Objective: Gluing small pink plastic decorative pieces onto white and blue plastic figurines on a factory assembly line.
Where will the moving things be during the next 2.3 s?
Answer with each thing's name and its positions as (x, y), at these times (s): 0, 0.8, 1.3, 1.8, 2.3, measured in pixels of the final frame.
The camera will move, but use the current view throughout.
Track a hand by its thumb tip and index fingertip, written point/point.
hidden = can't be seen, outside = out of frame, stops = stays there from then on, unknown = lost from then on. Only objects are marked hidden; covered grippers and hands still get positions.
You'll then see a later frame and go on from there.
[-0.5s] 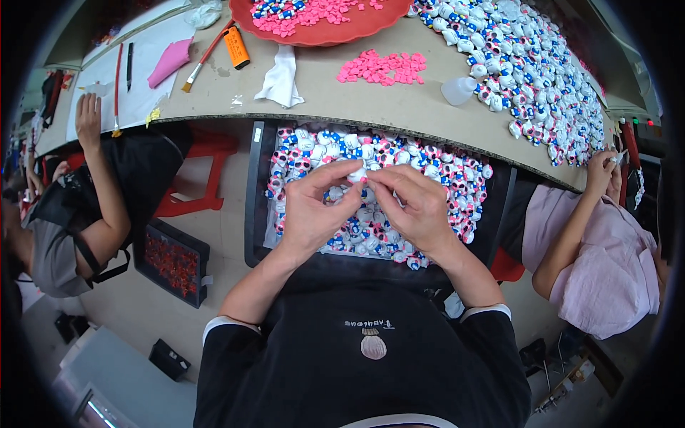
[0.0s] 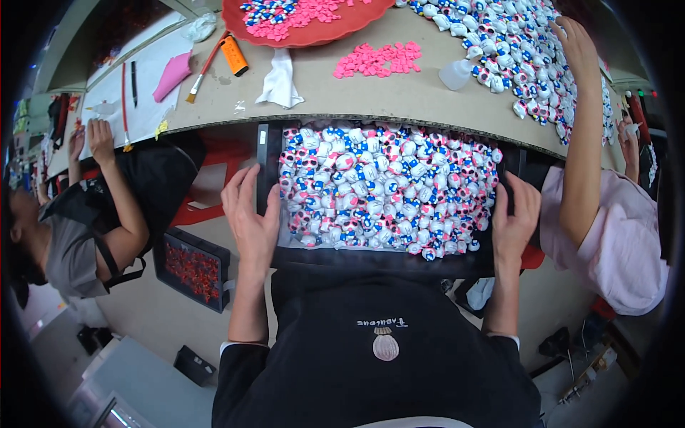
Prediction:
dark gray plastic bin of figurines: (387, 196) (373, 197) (361, 192) (365, 183) (378, 179)
left hand: (269, 187)/(255, 164) (283, 220)/(273, 189) (283, 229)/(269, 198) (287, 210)/(282, 177) (287, 207)/(282, 177)
right hand: (504, 188)/(511, 174) (489, 161)/(484, 149) (476, 142)/(470, 132) (495, 185)/(493, 172) (478, 185)/(473, 177)

